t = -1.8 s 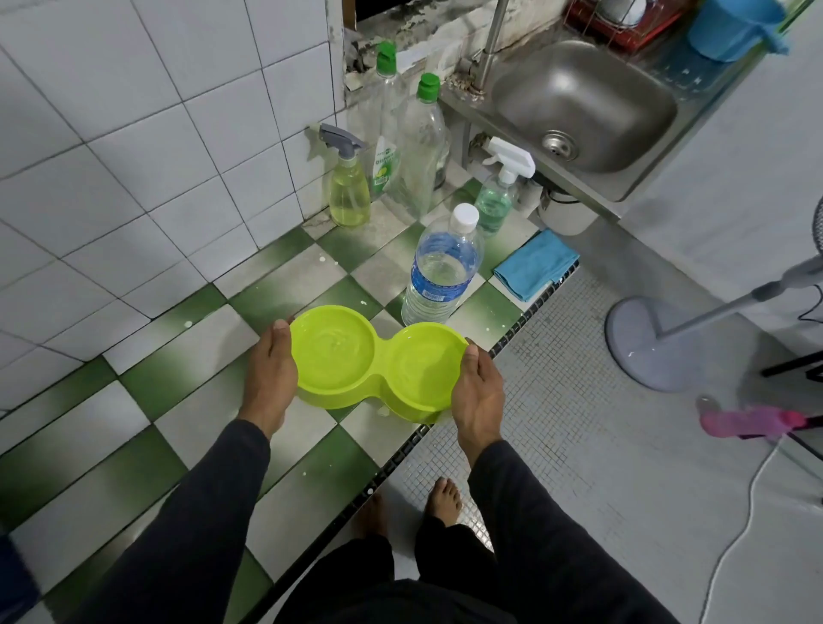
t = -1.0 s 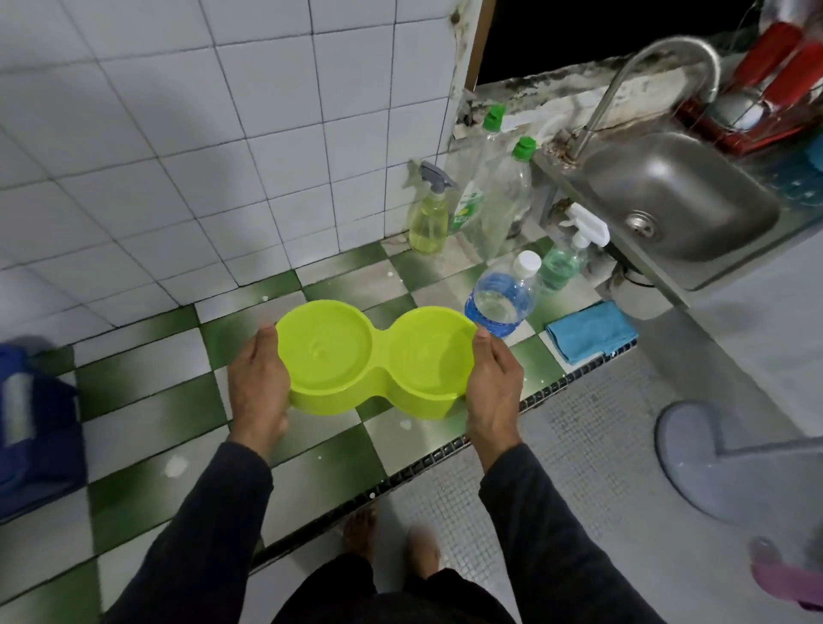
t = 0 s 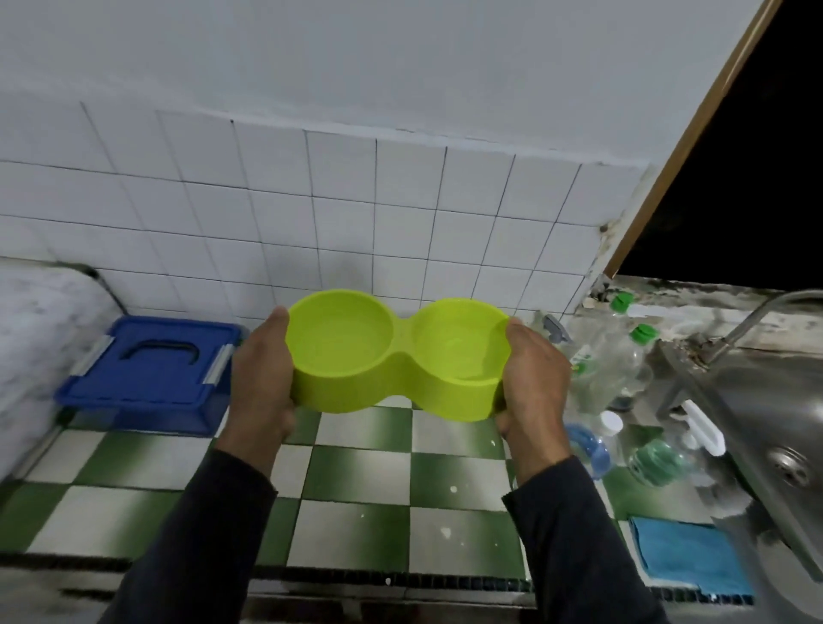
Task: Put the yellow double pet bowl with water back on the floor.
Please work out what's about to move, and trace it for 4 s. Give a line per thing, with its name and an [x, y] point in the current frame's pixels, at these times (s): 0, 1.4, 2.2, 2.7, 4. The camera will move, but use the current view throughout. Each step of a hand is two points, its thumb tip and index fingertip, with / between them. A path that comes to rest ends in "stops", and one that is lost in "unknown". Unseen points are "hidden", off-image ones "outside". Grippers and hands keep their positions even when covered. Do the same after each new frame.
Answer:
yellow-green double pet bowl: [401, 350] outside hidden hidden hidden
right hand: [508, 322]/[501, 320] outside outside outside unknown

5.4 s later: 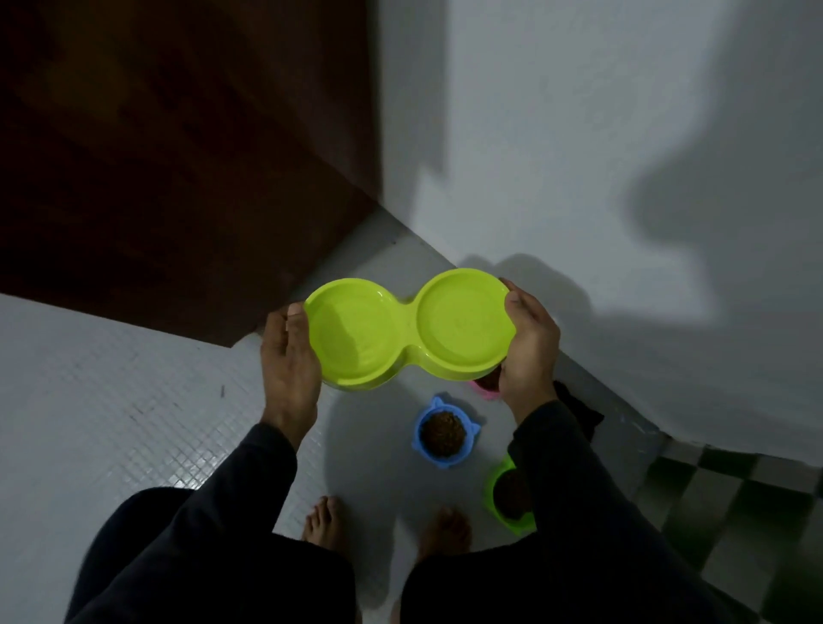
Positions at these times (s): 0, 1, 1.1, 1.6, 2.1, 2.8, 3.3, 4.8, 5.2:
yellow-green double pet bowl: [409, 327] [389, 341] [390, 342] [383, 347] [382, 346] [384, 347] [383, 348] [403, 377] [403, 377]
left hand: [294, 306]/[310, 324] [330, 346]/[337, 345] [331, 349]/[336, 348] [330, 361]/[334, 362] [332, 368]/[335, 369] [336, 372]/[338, 373] [337, 373]/[339, 375] [393, 452]/[363, 384] unknown
right hand: [507, 296]/[500, 284] [439, 307]/[433, 299] [438, 307]/[432, 300] [427, 312]/[421, 301] [424, 313]/[420, 301] [423, 317]/[420, 305] [423, 317]/[420, 305] [675, 538]/[667, 498] unknown

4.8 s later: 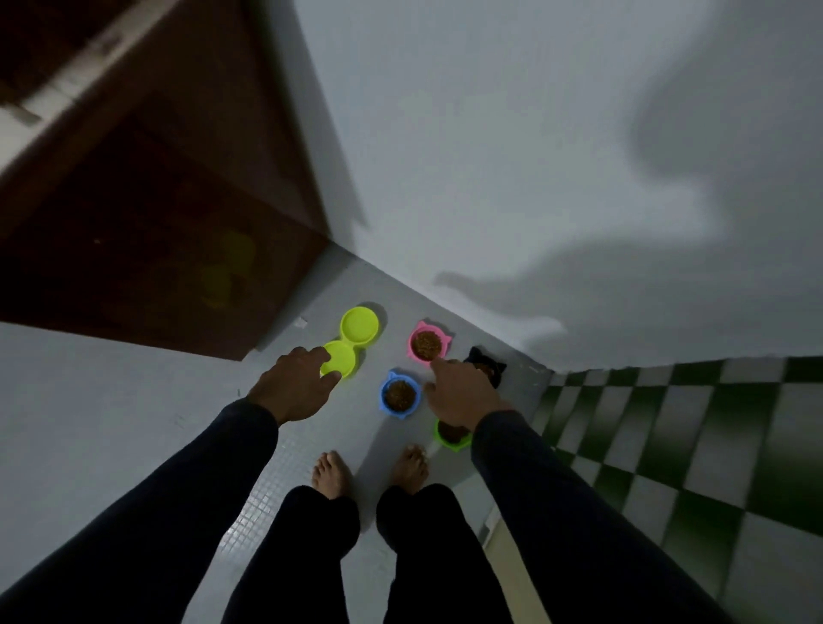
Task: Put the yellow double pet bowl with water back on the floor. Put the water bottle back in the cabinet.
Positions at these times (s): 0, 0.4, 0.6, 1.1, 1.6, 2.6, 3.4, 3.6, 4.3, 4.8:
left hand: [336, 372]/[325, 355] [378, 322]/[363, 298] [441, 290]/[419, 254] [648, 330]/[652, 253] outside unknown
right hand: [426, 383]/[436, 375] [498, 353]/[513, 340] [568, 335]/[583, 308] outside outside unknown

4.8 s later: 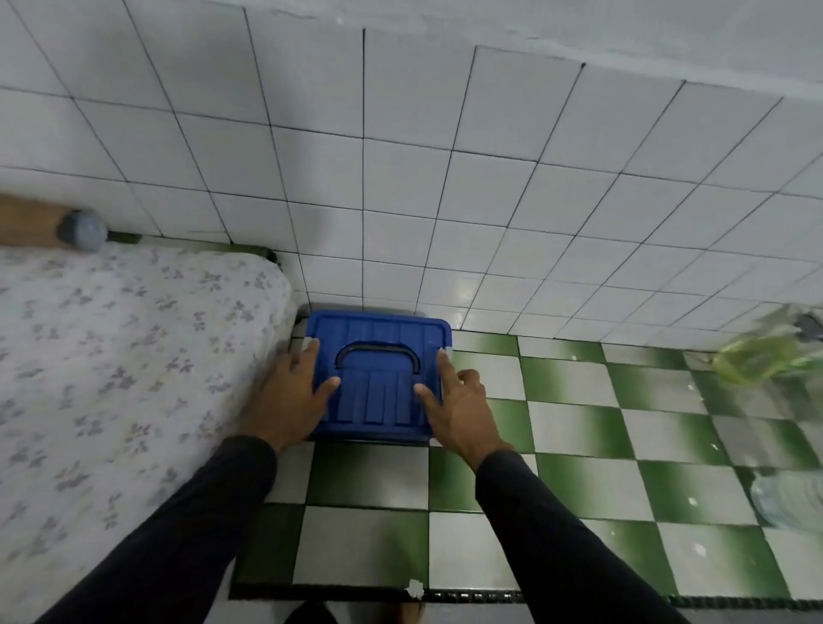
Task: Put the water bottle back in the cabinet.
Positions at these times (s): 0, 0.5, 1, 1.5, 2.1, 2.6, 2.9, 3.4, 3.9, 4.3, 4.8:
blue plastic storage box: [377, 374] [377, 372] [376, 376] [365, 415] [381, 520] outside outside outside outside outside [368, 610]
left hand: [334, 375]/[309, 336] [340, 356]/[320, 327] [336, 360]/[319, 332] [318, 393]/[301, 359] [325, 496]/[302, 448] outside outside outside outside outside/[326, 598] [342, 585]/[332, 560]
right hand: [418, 385]/[442, 348] [416, 365]/[436, 334] [417, 367]/[435, 335] [412, 406]/[435, 369] [442, 506]/[464, 454] outside outside outside outside outside/[411, 601] [395, 590]/[408, 564]

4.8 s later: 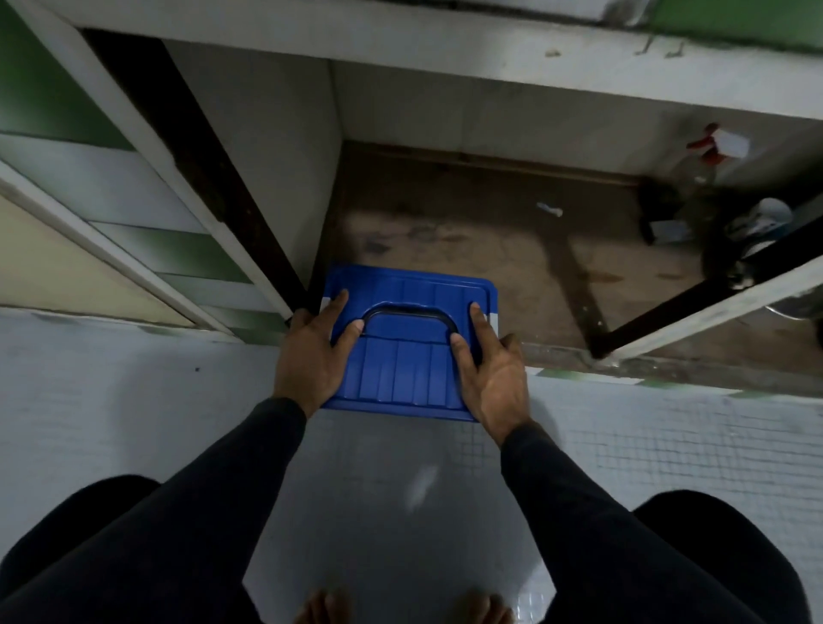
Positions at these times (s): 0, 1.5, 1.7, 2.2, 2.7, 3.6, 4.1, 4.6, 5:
blue plastic storage box: [406, 341] [411, 253] [411, 253] [415, 248] [433, 257] [433, 257] [433, 257] [433, 257] hidden
left hand: [356, 321]/[338, 289] [372, 231]/[357, 212] [372, 231]/[354, 211] [383, 266]/[367, 242] [377, 377]/[362, 338] unknown
right hand: [456, 332]/[479, 300] [454, 239]/[476, 221] [454, 238]/[475, 220] [447, 272]/[469, 243] [496, 407]/[510, 357] unknown

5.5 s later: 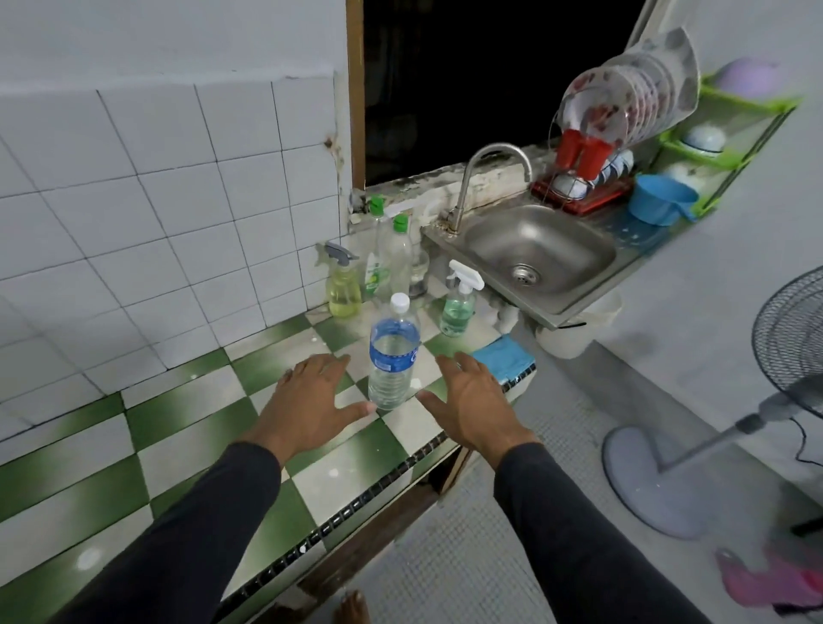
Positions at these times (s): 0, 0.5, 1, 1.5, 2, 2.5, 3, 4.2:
clear water bottle with blue label: [392, 355] [392, 355] [393, 348] [392, 351] [393, 350] [387, 366] [383, 425] outside
left hand: [374, 401]/[346, 349] [392, 381]/[363, 318] [409, 384]/[389, 349] [409, 383]/[392, 343] [409, 379]/[392, 343] [405, 404]/[386, 363] [415, 473]/[385, 420] outside
right hand: [420, 388]/[441, 354] [391, 313]/[415, 284] [371, 327]/[392, 301] [374, 325]/[385, 303] [373, 320]/[386, 304] [364, 336]/[381, 319] [360, 413]/[375, 388] outside

